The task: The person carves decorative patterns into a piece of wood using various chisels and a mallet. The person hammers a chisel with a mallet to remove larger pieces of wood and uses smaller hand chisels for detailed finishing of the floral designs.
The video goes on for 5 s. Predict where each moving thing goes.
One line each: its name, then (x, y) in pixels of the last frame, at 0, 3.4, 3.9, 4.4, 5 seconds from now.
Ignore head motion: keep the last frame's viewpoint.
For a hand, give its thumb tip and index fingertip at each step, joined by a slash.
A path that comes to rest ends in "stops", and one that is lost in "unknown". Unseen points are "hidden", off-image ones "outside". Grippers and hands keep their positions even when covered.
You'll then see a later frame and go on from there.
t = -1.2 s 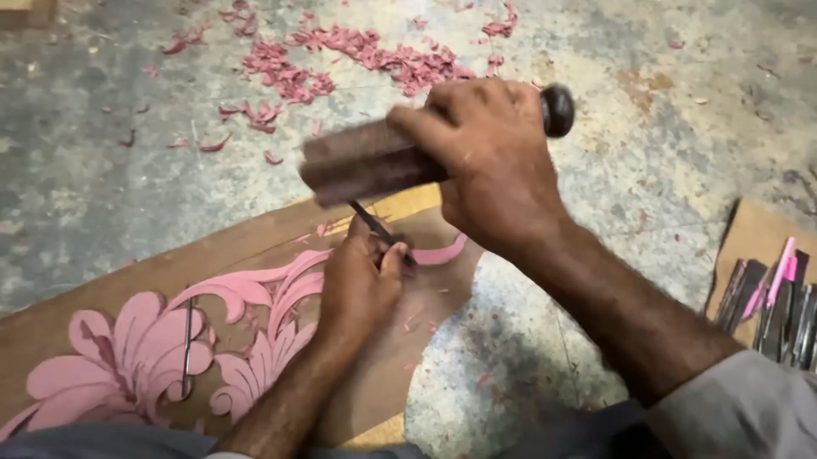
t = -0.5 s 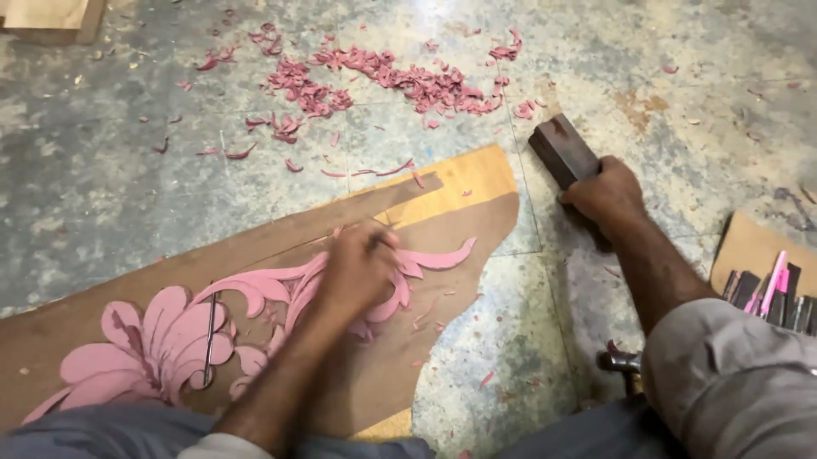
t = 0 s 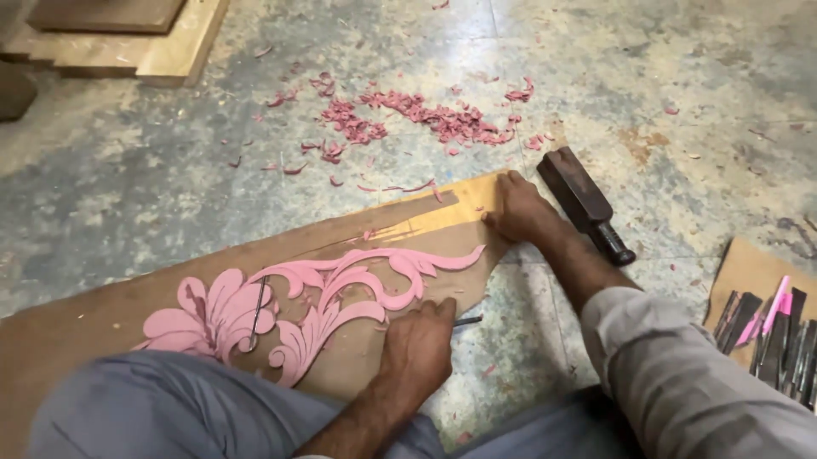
wooden board with pink floral carving: (262, 312) (213, 355) (146, 339) stops
left hand: (434, 341)/(444, 319) (368, 250)/(373, 224) (373, 281)/(385, 273) (375, 274)/(381, 271) (375, 276)/(387, 265)

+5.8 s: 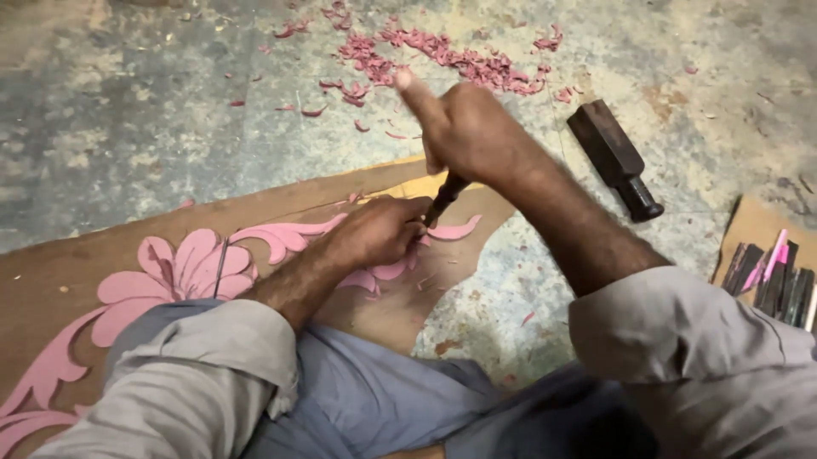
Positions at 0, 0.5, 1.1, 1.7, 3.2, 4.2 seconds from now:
flat chisel with dark wooden handle: (444, 199) (445, 199) (442, 207) (438, 172) (514, 204) (488, 228)
left hand: (421, 228)/(428, 223) (419, 232)/(429, 220) (421, 230)/(429, 225) (421, 225)/(425, 221) (405, 235)/(399, 166) (394, 238)/(388, 244)
right hand: (407, 78)/(437, 158) (433, 66)/(438, 128) (449, 169)/(456, 172) (445, 152)/(434, 134) (520, 226)/(521, 208) (495, 245)/(485, 228)

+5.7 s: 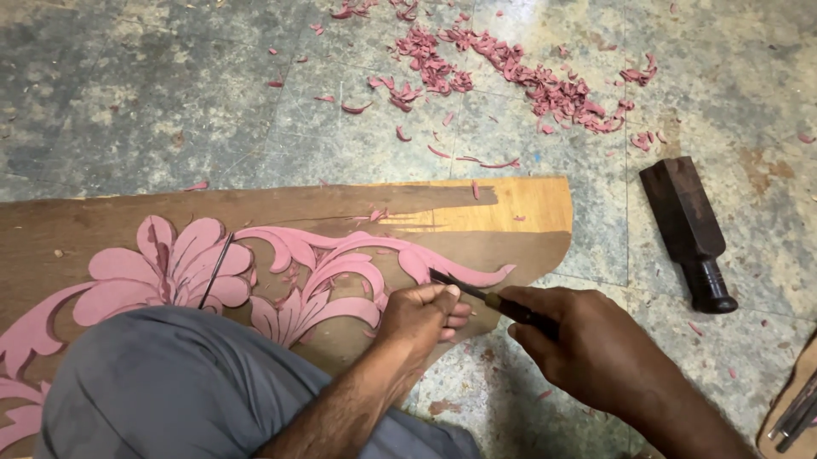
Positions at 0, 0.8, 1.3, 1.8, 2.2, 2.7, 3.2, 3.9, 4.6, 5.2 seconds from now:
flat chisel with dark wooden handle: (500, 303) (502, 302) (500, 301) (485, 274) (462, 267) (496, 290) (495, 294) (462, 258) (507, 282) (400, 333)
left hand: (454, 290)/(464, 299) (456, 290)/(465, 296) (454, 289)/(463, 296) (449, 282)/(466, 289) (450, 306)/(455, 309) (458, 312)/(460, 321) (453, 287)/(469, 300) (438, 275)/(462, 285) (434, 327)/(422, 280) (397, 279)/(396, 300)
right hand: (513, 334)/(500, 300) (515, 333)/(506, 305) (518, 333)/(506, 306) (494, 292)/(485, 275) (471, 285)/(464, 272) (502, 308)/(498, 285) (506, 316)/(498, 291) (482, 264)/(477, 254) (508, 298)/(509, 285) (387, 373)/(406, 313)

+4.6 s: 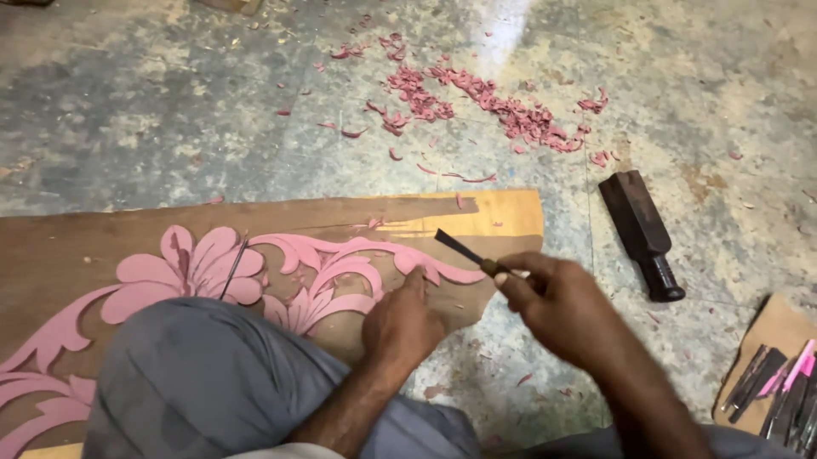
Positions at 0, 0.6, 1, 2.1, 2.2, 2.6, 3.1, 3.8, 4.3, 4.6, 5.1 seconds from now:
flat chisel with dark wooden handle: (492, 268) (400, 322) (400, 321) (408, 280) (462, 252) (537, 233) (522, 232) (479, 262) (476, 232) (481, 240) (483, 237)
left hand: (431, 316)/(418, 276) (396, 276)/(395, 296) (402, 281)/(399, 302) (401, 244)/(402, 266) (403, 236)/(406, 255) (427, 272)/(401, 260) (408, 253)/(386, 251) (413, 251)/(430, 231) (422, 261)/(431, 258) (429, 263)/(434, 266) (431, 263)/(433, 270)
right hand: (493, 279)/(494, 271) (391, 350)/(405, 302) (393, 332)/(394, 299) (421, 258)/(409, 257) (458, 247)/(447, 241) (539, 227)/(529, 216) (525, 230)/(520, 215) (490, 284)/(471, 261) (492, 209)/(502, 206) (493, 214)/(502, 214) (514, 173)/(523, 202)

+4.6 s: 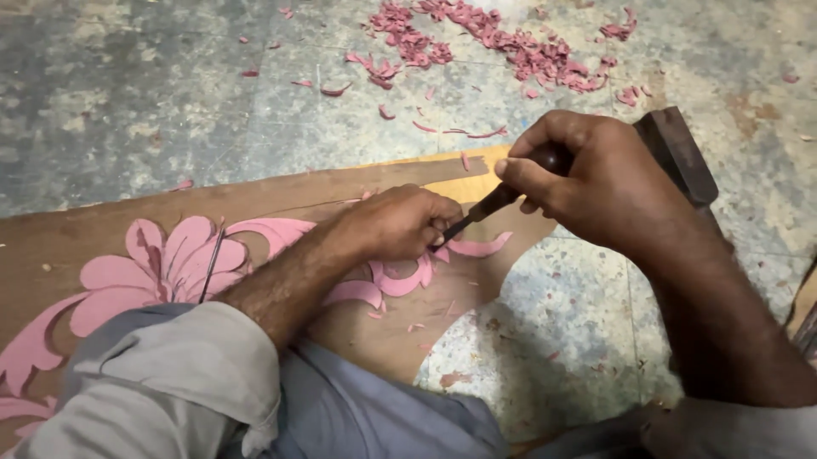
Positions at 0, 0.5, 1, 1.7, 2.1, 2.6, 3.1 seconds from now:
flat chisel with dark wooden handle: (492, 203) (494, 199) (490, 193) (494, 205) (489, 198) (476, 231) (540, 206)
left hand: (432, 235)/(439, 238) (435, 234)/(437, 241) (433, 233)/(438, 239) (434, 235)/(439, 239) (433, 233)/(437, 239) (424, 235)/(434, 235) (421, 248)/(423, 196)
right hand: (506, 170)/(516, 170) (531, 115)/(544, 151) (568, 64)/(538, 124) (524, 97)/(514, 164) (528, 90)/(514, 165) (485, 228)/(497, 229) (554, 211)/(551, 206)

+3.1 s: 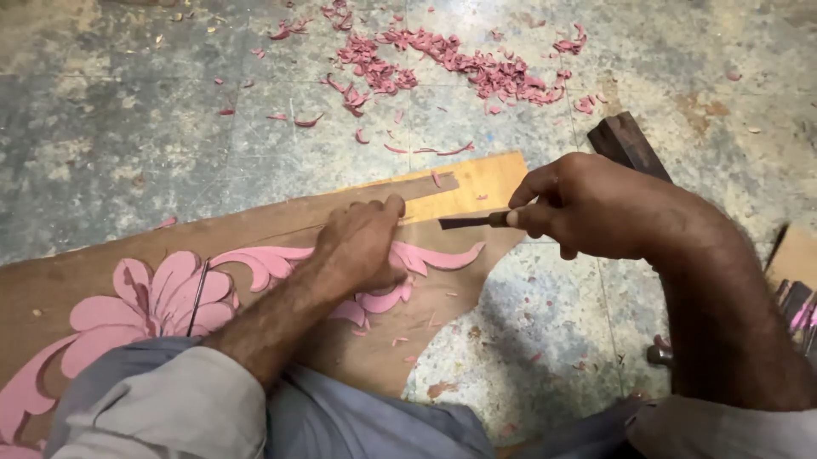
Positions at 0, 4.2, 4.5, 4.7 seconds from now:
long narrow chisel with dark wooden handle: hidden hidden (524, 278) (476, 277)
left hand: (396, 267)/(394, 216) (554, 387)/(533, 381) (450, 285)/(474, 289) (429, 272)/(456, 280)
right hand: (512, 223)/(512, 218) (708, 334)/(709, 306) (550, 303)/(546, 278) (489, 302)/(482, 277)

